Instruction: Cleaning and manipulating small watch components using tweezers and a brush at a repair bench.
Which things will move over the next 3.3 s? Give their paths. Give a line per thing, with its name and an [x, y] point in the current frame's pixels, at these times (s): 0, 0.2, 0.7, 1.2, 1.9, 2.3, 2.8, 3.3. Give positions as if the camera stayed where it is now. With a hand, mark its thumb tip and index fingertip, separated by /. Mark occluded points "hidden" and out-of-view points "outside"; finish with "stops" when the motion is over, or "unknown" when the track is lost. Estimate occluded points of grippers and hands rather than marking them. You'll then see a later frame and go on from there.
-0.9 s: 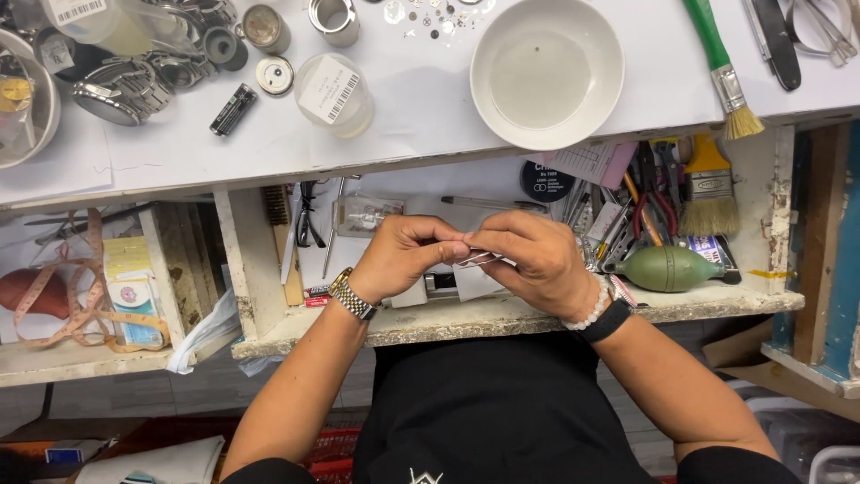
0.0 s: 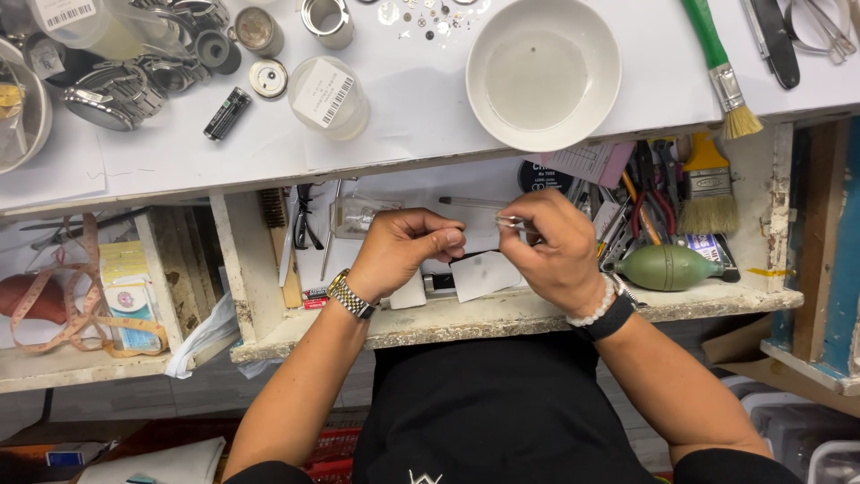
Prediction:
metal tweezers: [519, 226] [529, 215] [500, 230] [507, 223] [493, 214] [507, 245] [466, 270] [387, 163]
green-handled brush: [714, 54] [714, 54] [714, 54] [714, 54] [714, 54] [714, 54] [714, 54] outside
small round watch component: hidden hidden [442, 235] [438, 212] [510, 82] stops
left hand: [459, 236]/[461, 225] [454, 232]/[455, 220] [438, 244]/[446, 224] [447, 228]/[448, 198] [517, 65]/[534, 48] [519, 276]/[496, 259] [481, 277]/[480, 262] [452, 153]/[457, 110]
right hand: [505, 219]/[502, 217] [519, 208]/[516, 203] [494, 231]/[491, 220] [493, 226]/[495, 209] [500, 229]/[496, 207] [512, 261]/[520, 237] [707, 90]/[761, 46] outside

